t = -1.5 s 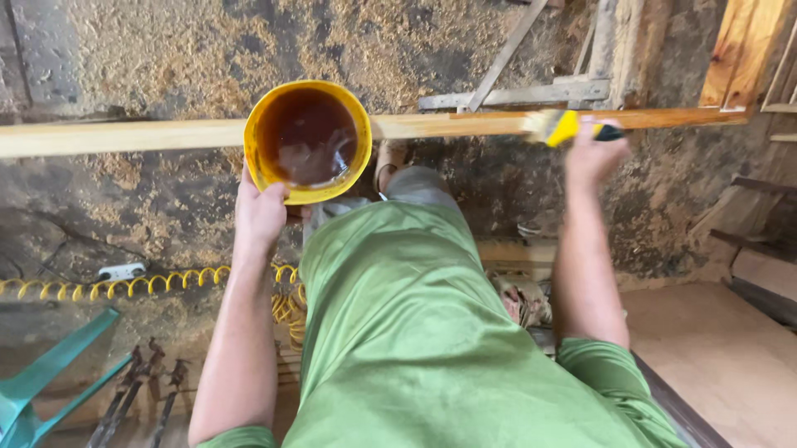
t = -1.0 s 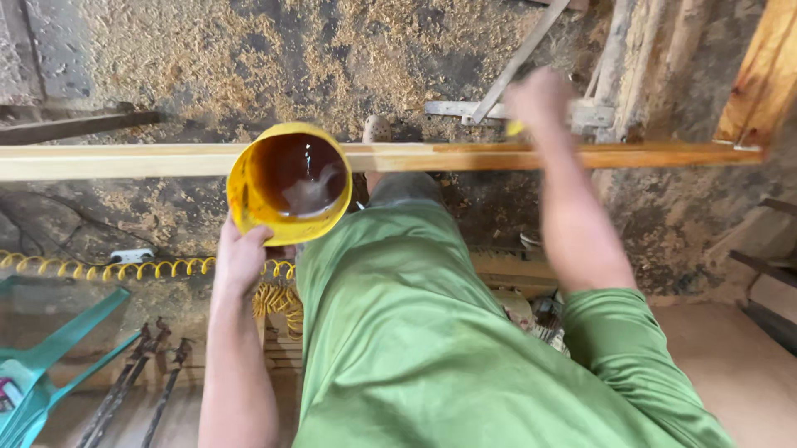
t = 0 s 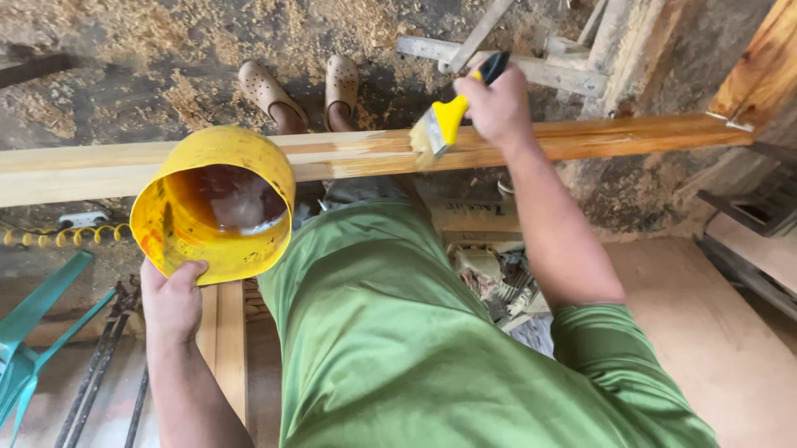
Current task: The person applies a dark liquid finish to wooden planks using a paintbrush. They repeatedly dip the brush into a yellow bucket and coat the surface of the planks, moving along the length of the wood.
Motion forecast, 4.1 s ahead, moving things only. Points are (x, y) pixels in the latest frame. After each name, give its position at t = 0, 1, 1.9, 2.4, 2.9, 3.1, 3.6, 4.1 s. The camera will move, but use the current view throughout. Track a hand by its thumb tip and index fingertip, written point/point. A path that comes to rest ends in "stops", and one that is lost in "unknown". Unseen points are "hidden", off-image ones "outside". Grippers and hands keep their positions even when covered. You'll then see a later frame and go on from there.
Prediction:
yellow plastic bucket: (214, 207) (227, 208) (168, 206) (71, 217) (34, 221) (31, 218) outside (1, 214)
yellow paintbrush with black handle tip: (451, 115) (422, 104) (399, 97) (288, 105) (362, 103) (340, 76) outside outside
left hand: (200, 261)/(196, 232) (207, 266)/(195, 230) (164, 271)/(148, 244) (63, 284)/(57, 253) (16, 286)/outside (5, 281)/outside outside outside
right hand: (469, 89)/(476, 92) (434, 77)/(433, 74) (408, 58)/(419, 65) (268, 73)/(278, 81) (364, 75)/(369, 76) (361, 53)/(369, 59) outside outside

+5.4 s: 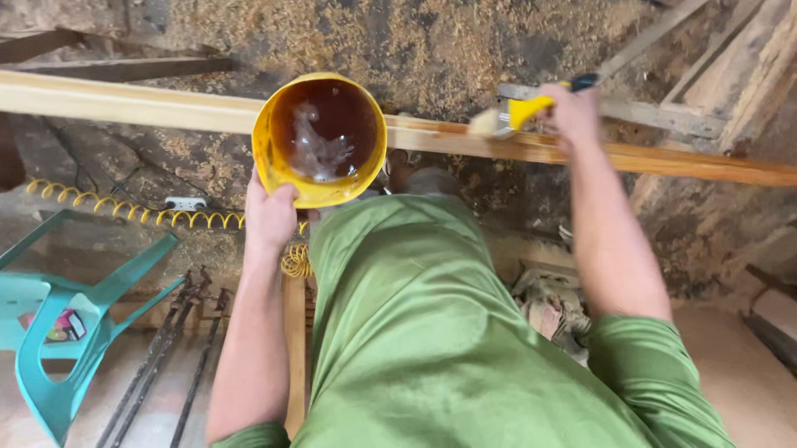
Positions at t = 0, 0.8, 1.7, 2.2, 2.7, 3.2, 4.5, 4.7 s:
yellow plastic bucket: (319, 141) (267, 121) (293, 82) (338, 79) (317, 95) (253, 116) (227, 124) (227, 126)
yellow paintbrush with black handle tip: (526, 109) (488, 97) (591, 121) (522, 100) (659, 130) (406, 131) (605, 183) (455, 168)
left hand: (294, 187)/(290, 153) (228, 171)/(224, 122) (267, 134)/(264, 102) (312, 132)/(311, 103) (293, 154)/(285, 124) (224, 172)/(235, 143) (196, 172)/(213, 157) (199, 174)/(215, 160)
right hand: (554, 86)/(560, 89) (502, 70)/(508, 72) (607, 88)/(617, 95) (529, 82)/(540, 100) (679, 109)/(684, 113) (424, 150)/(428, 153) (596, 183)/(589, 189) (462, 178)/(460, 176)

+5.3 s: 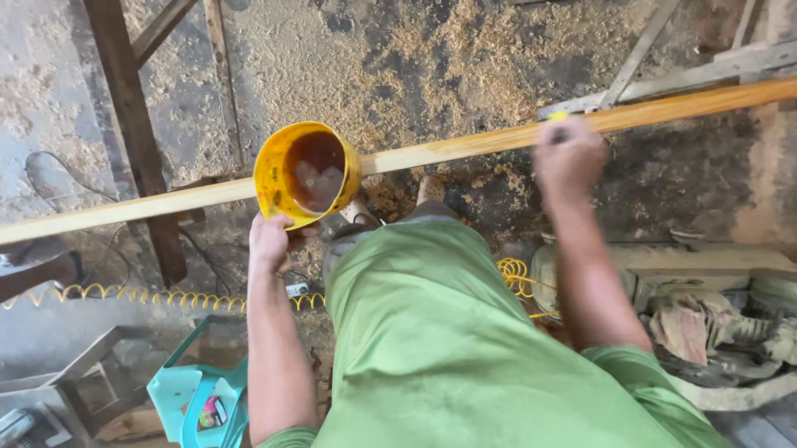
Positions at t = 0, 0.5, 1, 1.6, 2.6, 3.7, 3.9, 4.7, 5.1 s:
yellow plastic bucket: (306, 175) (232, 203) (222, 201) (216, 204) (218, 198) (263, 145) (260, 140) (254, 109) (251, 108)
yellow paintbrush with black handle tip: (559, 122) (474, 157) (333, 178) (389, 161) (400, 164) (510, 102) (619, 75) (489, 83) (350, 125)
left hand: (288, 219)/(298, 205) (220, 248)/(223, 225) (204, 244)/(209, 222) (197, 243)/(199, 218) (201, 237)/(204, 215) (250, 188)/(251, 168) (245, 180)/(246, 161) (231, 146)/(231, 125) (229, 146)/(230, 126)
right hand: (552, 121)/(551, 130) (490, 151)/(489, 157) (342, 186)/(350, 188) (389, 166)/(391, 177) (414, 172)/(415, 172) (519, 78)/(525, 81) (606, 41)/(623, 42) (479, 62)/(486, 69) (359, 104)/(364, 106)

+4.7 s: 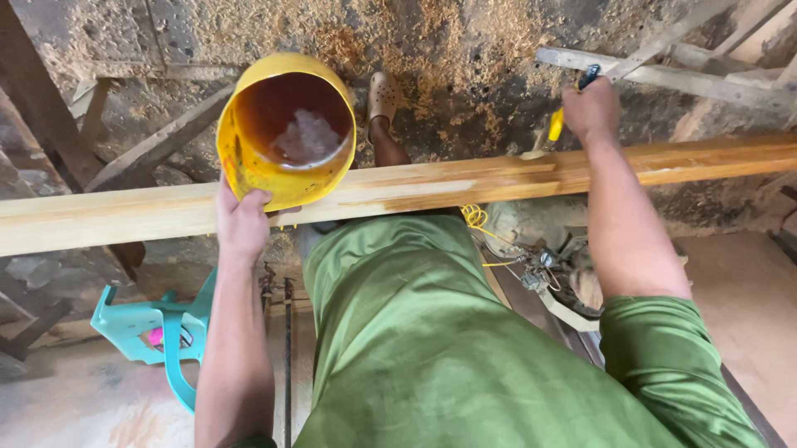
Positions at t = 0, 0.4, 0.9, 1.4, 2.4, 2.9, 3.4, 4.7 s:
yellow plastic bucket: (286, 132) (282, 130) (276, 133) (243, 151) (265, 147) (268, 156) (301, 152) (331, 177)
yellow paintbrush with black handle tip: (559, 121) (389, 132) (520, 134) (382, 136) (570, 153) (432, 159) (706, 145) (589, 138)
left hand: (265, 193)/(253, 152) (263, 194)/(252, 154) (255, 197)/(246, 159) (232, 217)/(223, 186) (240, 209)/(234, 172) (250, 219)/(242, 185) (283, 214)/(278, 182) (317, 238)/(307, 210)
right hand: (555, 90)/(560, 103) (404, 107)/(410, 110) (520, 114)/(527, 122) (396, 110)/(401, 114) (576, 128)/(588, 139) (447, 134)/(456, 141) (696, 140)/(702, 146) (584, 116)/(604, 114)

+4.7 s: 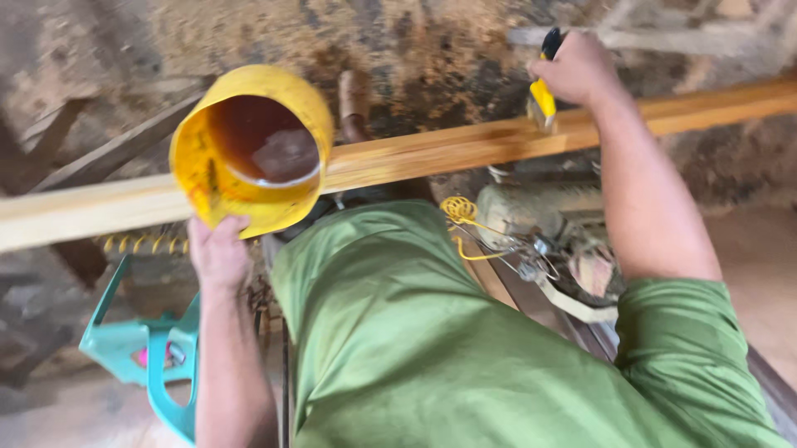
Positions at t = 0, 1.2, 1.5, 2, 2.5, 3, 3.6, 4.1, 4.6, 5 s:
yellow plastic bucket: (252, 152) (42, 182) (30, 173) (54, 146) (62, 135) (11, 137) outside outside outside outside
yellow paintbrush with black handle tip: (543, 92) (334, 134) (212, 142) (350, 137) (186, 104) outside outside outside (115, 156) (301, 147)
left hand: (242, 218)/(228, 189) (24, 248)/(15, 209) (24, 249)/(7, 220) (37, 219)/(23, 185) (34, 201)/outside outside outside outside outside outside
right hand: (533, 68)/(555, 64) (318, 110)/(337, 122) (220, 111)/(232, 117) (336, 103)/(349, 107) (207, 94)/(219, 84) outside outside outside (119, 129)/(125, 133) (306, 115)/(317, 118)

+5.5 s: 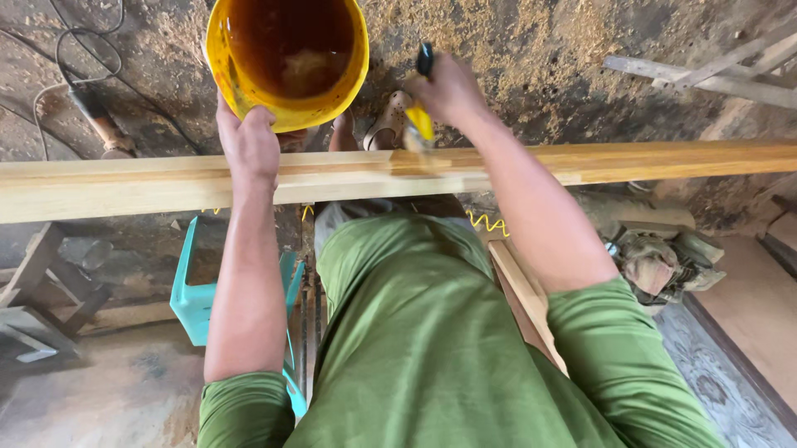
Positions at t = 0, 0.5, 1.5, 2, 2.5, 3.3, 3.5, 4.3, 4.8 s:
yellow plastic bucket: (286, 52) (278, 51) (284, 48) (315, 83) (370, 181) (377, 236) (353, 250) (128, 275) (134, 224)
yellow paintbrush with black handle tip: (420, 116) (609, 130) (624, 162) (540, 206) (550, 229) (593, 232) (539, 231) (330, 240) (473, 245)
left hand: (266, 112)/(250, 67) (262, 113)/(243, 73) (267, 112)/(244, 65) (300, 153)/(294, 111) (354, 241)/(359, 214) (365, 294)/(366, 265) (349, 302)/(350, 272) (128, 332)/(122, 297) (120, 288)/(123, 253)
right hand: (420, 82)/(427, 93) (625, 107)/(627, 105) (639, 142)/(640, 152) (557, 211)/(557, 213) (551, 243)/(550, 243) (587, 240)/(587, 236) (558, 238)/(556, 231) (354, 239)/(349, 238) (484, 254)/(474, 257)

